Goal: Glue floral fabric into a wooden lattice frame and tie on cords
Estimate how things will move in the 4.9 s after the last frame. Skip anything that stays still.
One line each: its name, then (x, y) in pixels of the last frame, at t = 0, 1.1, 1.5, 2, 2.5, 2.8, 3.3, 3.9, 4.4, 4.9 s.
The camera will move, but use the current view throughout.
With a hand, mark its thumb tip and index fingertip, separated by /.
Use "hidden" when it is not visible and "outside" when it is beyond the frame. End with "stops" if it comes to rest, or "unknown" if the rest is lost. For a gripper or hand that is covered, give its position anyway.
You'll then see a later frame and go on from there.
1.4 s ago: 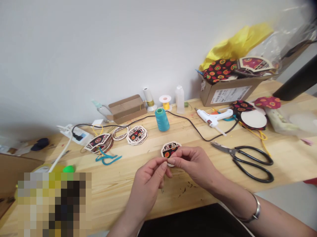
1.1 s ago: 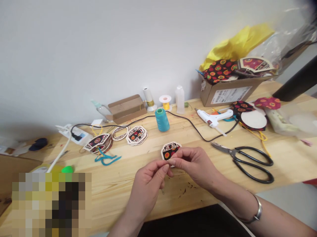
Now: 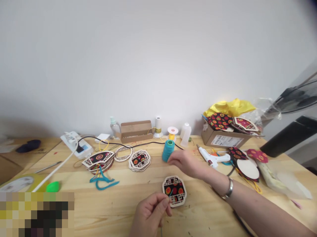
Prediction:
length of thin thread: (167, 203) (158, 213) (168, 194) (173, 191) (169, 202) (169, 203) (175, 196) (177, 192) (177, 194) (178, 196)
left hand: (169, 197)/(171, 207) (164, 192)/(166, 202) (168, 192)/(170, 193) (172, 190)/(173, 193) (171, 187)/(170, 193) (171, 190)/(168, 196) (175, 193)/(174, 200) (175, 193)/(176, 199) (178, 193)/(179, 199) (178, 197)/(179, 208)
right hand: (171, 161)/(169, 167) (185, 154)/(198, 169) (174, 186)/(174, 196) (181, 187)/(178, 193) (175, 212)/(173, 220) (175, 211)/(172, 219) (179, 190)/(177, 206) (183, 186)/(184, 194) (179, 195)/(178, 200) (180, 191)/(180, 198)

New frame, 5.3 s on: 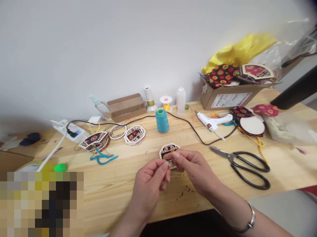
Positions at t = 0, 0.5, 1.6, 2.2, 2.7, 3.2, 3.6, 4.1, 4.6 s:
length of thin thread: (169, 160) (170, 165) (183, 145) (176, 184) (168, 184) (165, 171) (168, 188) (165, 186) (163, 184)
left hand: (169, 163)/(170, 170) (171, 166)/(174, 172) (155, 153)/(159, 150) (177, 174)/(183, 189) (165, 161)/(165, 168) (127, 145)/(110, 130) (165, 180)/(172, 201) (164, 169)/(167, 173) (161, 163)/(166, 167)
right hand: (171, 154)/(166, 162) (169, 164)/(171, 166) (223, 138)/(228, 147) (186, 208)/(176, 222) (179, 236)/outside (179, 190)/(178, 199) (177, 194)/(173, 204) outside outside

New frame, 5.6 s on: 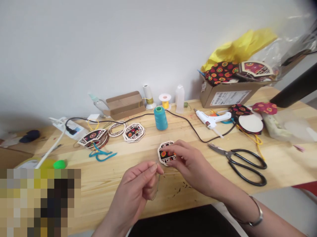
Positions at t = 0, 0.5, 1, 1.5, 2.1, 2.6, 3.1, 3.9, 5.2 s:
black-handled scissors: (239, 161) (239, 161) (237, 160) (215, 181) (196, 189) (192, 185) (193, 189) (233, 164) (235, 166)
length of thin thread: (158, 181) (158, 180) (159, 179) (158, 182) (158, 184) (160, 178) (158, 186) (157, 187) (166, 170)
left hand: (158, 165)/(162, 174) (156, 162)/(158, 170) (155, 159)/(159, 166) (158, 161)/(163, 169) (160, 167)/(164, 175) (161, 169)/(162, 182) (159, 165)/(163, 173) (139, 153)/(163, 158) (168, 171)/(172, 164)
right hand: (172, 159)/(162, 151) (189, 144)/(192, 152) (237, 164)/(234, 157) (206, 194)/(205, 182) (187, 203)/(202, 197) (182, 200)/(194, 194) (186, 212)/(201, 200) (234, 167)/(233, 164) (166, 167)/(171, 173)

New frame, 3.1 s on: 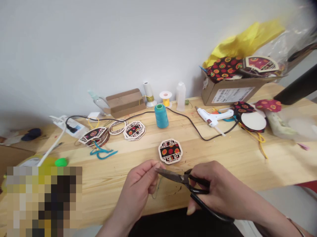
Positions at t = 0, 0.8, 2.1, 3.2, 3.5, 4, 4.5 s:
black-handled scissors: (194, 187) (235, 162) stops
length of thin thread: (158, 184) (158, 185) (167, 168) (163, 171) (171, 165) (171, 158) (145, 173)
left hand: (159, 163)/(163, 171) (139, 151)/(163, 157) (168, 169)/(173, 162) (154, 161)/(159, 167) (170, 162)/(171, 174) (168, 160)/(169, 166) (143, 150)/(145, 154)
right hand: (187, 211)/(202, 198) (236, 165)/(235, 163) (167, 166)/(172, 171) (181, 175)/(182, 184) (176, 165)/(175, 174) (180, 150)/(180, 157) (183, 211)/(175, 179)

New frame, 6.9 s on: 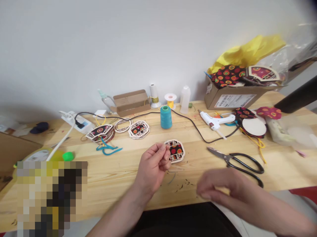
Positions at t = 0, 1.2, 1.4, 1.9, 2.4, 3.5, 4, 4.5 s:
length of thin thread: (172, 174) (173, 168) (174, 168) (174, 168) (173, 169) (171, 169) (174, 170) (174, 170)
left hand: (169, 146)/(168, 150) (171, 149)/(173, 154) (172, 150)/(174, 155) (171, 149)/(172, 154) (169, 149)/(171, 154) (166, 145)/(166, 151) (172, 151)/(174, 157) (174, 152)/(174, 162)
right hand: (205, 191)/(201, 198) (174, 144)/(175, 147) (175, 144)/(176, 147) (176, 144)/(173, 151) (177, 153)/(171, 157) (176, 168)/(173, 177) (171, 152)/(168, 146) (173, 149)/(172, 153)

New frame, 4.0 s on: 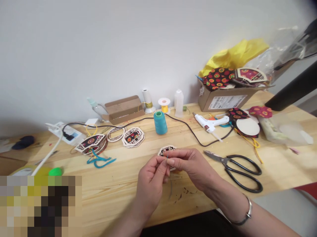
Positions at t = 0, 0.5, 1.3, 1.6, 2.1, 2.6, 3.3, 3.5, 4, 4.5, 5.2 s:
length of thin thread: (170, 181) (171, 182) (172, 182) (172, 162) (177, 156) (175, 168) (173, 177) (173, 180) (172, 181) (180, 167) (166, 163)
left hand: (168, 160)/(171, 166) (170, 161)/(171, 171) (171, 163)/(173, 172) (171, 162)/(174, 166) (165, 158)/(166, 154) (175, 166)/(186, 180) (173, 161)/(175, 166) (171, 159)/(174, 166) (170, 158)/(172, 164) (168, 156)/(169, 163) (170, 163)/(168, 179)
right hand: (166, 162)/(164, 155) (168, 158)/(168, 162) (169, 157)/(173, 165) (173, 151)/(174, 158) (188, 140)/(191, 150) (179, 162)/(182, 172) (181, 230)/outside outside outside (182, 170)/(176, 174) (164, 160)/(166, 163)

